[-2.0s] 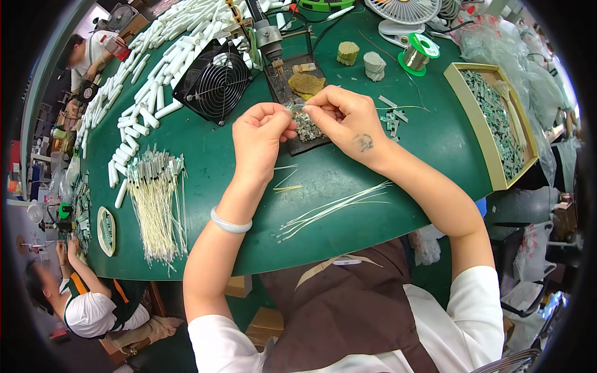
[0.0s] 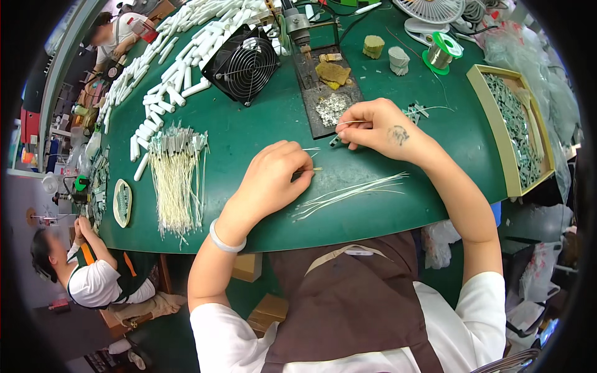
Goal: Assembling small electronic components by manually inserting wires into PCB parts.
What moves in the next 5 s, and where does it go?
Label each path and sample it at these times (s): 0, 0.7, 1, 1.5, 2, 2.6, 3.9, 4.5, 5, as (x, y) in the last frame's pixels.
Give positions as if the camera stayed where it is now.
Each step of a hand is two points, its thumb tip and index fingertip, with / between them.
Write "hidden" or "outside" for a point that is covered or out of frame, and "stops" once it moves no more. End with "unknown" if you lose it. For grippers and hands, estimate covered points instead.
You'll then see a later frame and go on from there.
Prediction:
small green circuit board: (335, 141) (330, 148) (331, 136) (330, 135) (329, 136) (326, 129) (322, 91) (316, 93) (333, 126)
strand of solder wire: (418, 108) (409, 116) (420, 109) (415, 108) (413, 109) (411, 107) (411, 97) (412, 101) (397, 120)
left hand: (305, 171)/(304, 170) (311, 155)/(307, 152) (325, 139)/(321, 138) (323, 140)/(320, 140) (323, 140)/(319, 140) (322, 133)/(323, 132) (318, 98)/(317, 97) (312, 101)/(313, 101) (327, 131)/(326, 132)
right hand: (345, 133)/(345, 133) (337, 142)/(338, 142) (338, 130)/(333, 129) (337, 129)/(331, 127) (336, 130)/(330, 127) (334, 122)/(334, 117) (336, 97)/(343, 95) (338, 102)/(345, 102) (347, 191)/(347, 187)

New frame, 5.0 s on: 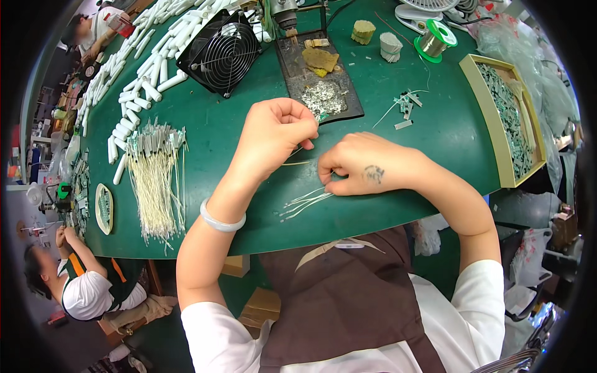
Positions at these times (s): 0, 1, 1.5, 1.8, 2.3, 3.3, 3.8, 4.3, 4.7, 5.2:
small green circuit board: (321, 117) (280, 175) (317, 151) (318, 149) (308, 139) (315, 131) (318, 127) stops
strand of solder wire: (390, 110) (421, 89) (421, 94) (424, 97) (423, 94) (425, 98) (418, 95) stops
long white wire: hidden (313, 143) (304, 149) (307, 144) (292, 152) (317, 127) (304, 145) (301, 149) (301, 153) (300, 155)
left hand: (314, 123)/(313, 123) (266, 176)/(266, 175) (307, 157)/(305, 155) (307, 154)/(305, 150) (302, 144)/(302, 142) (301, 139)/(304, 141) (311, 132)/(311, 132) (315, 132)/(317, 132) (314, 129)/(316, 129) unknown
right hand: (338, 187)/(337, 182) (349, 126)/(348, 122) (343, 125)/(337, 119) (342, 120)/(340, 121) (343, 121)/(337, 116) (339, 113)/(340, 119) (334, 128)/(334, 127) (329, 129)/(326, 123) (331, 126)/(327, 121) (335, 130)/(330, 120)

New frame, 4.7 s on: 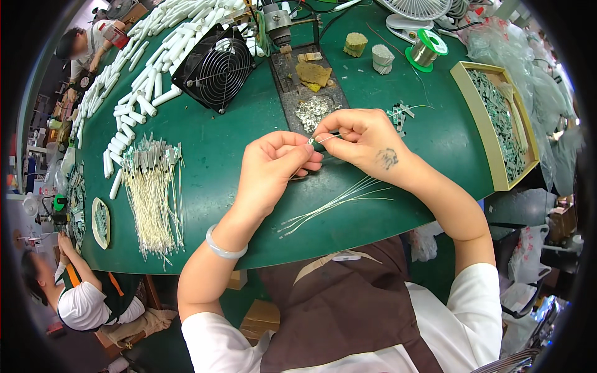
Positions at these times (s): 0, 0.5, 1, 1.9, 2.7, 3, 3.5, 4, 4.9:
small green circuit board: (311, 141) (310, 140) (310, 139) (307, 139) (307, 119) (307, 105) (302, 100) (302, 98) (296, 96)
strand of solder wire: (406, 107) (405, 106) (405, 107) (404, 109) (402, 104) (404, 95) (401, 96) stops
long white wire: (297, 168) (296, 170) (293, 175) (238, 204) (289, 168) hidden hidden hidden hidden
right hand: (325, 141)/(322, 136) (329, 145)/(324, 135) (331, 147)/(325, 138) (322, 140)/(321, 136) (324, 110)/(332, 108) (327, 107)/(335, 103) (320, 104)/(327, 99) stops

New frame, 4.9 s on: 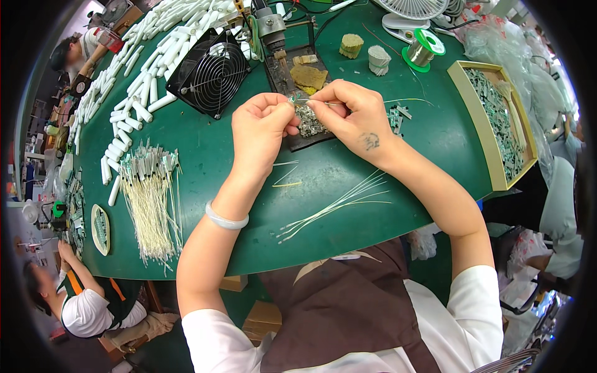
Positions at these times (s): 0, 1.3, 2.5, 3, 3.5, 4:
small green circuit board: (292, 100) (274, 120) (300, 143) (300, 138) (296, 114) (294, 102)
strand of solder wire: (394, 100) (375, 108) (395, 107) (391, 110) (394, 102) (394, 100)
short pale green wire: (285, 174) (286, 176) (314, 132) (313, 131) hidden hidden
left hand: (291, 104)/(291, 103) (269, 125)/(272, 125) (297, 149)/(295, 149) (297, 145)/(296, 145) (292, 117)/(294, 121) (289, 105)/(291, 107)
right hand: (315, 107)/(320, 103) (306, 168)/(308, 163) (317, 138)/(318, 133) (309, 137)/(312, 136) (317, 115)/(324, 113) (313, 107)/(321, 105)

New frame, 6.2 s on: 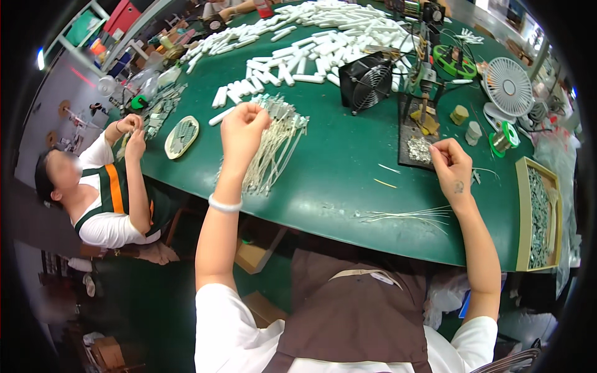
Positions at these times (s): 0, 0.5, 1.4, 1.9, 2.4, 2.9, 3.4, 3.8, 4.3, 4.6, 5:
left hand: (268, 113)/(268, 115) (270, 101)/(265, 100) outside outside outside outside outside outside/(474, 346) (422, 171)/(415, 160) (424, 160)/(415, 160) (423, 176)/(411, 179)

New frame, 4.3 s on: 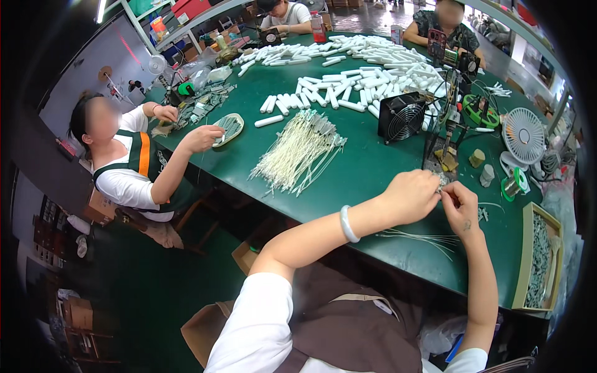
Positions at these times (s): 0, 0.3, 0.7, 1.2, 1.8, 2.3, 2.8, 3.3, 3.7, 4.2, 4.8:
strand of solder wire: (487, 203) (488, 203) (484, 201) (460, 196) (477, 206) (481, 216) (486, 206) (495, 229) (485, 248) (498, 246) (512, 244)
left hand: (438, 199)/(433, 188) (441, 191)/(433, 190) (438, 204)/(427, 206) (434, 201)/(424, 204) (434, 206)/(423, 210) (437, 215)/(426, 219) (445, 218)/(436, 222) (443, 224)/(432, 227) (438, 234)/(427, 232) (430, 242)/(422, 241) (409, 187)/(406, 185)
right hand: (444, 193)/(446, 195) (448, 195)/(450, 197) (445, 205)/(444, 205) (482, 177)/(485, 171) (527, 179)/(537, 182) (535, 178)/(530, 173) (548, 173)/(540, 155) (558, 210)/(558, 203) (528, 269)/(534, 258) (434, 251)/(436, 250) (471, 228)/(472, 225)

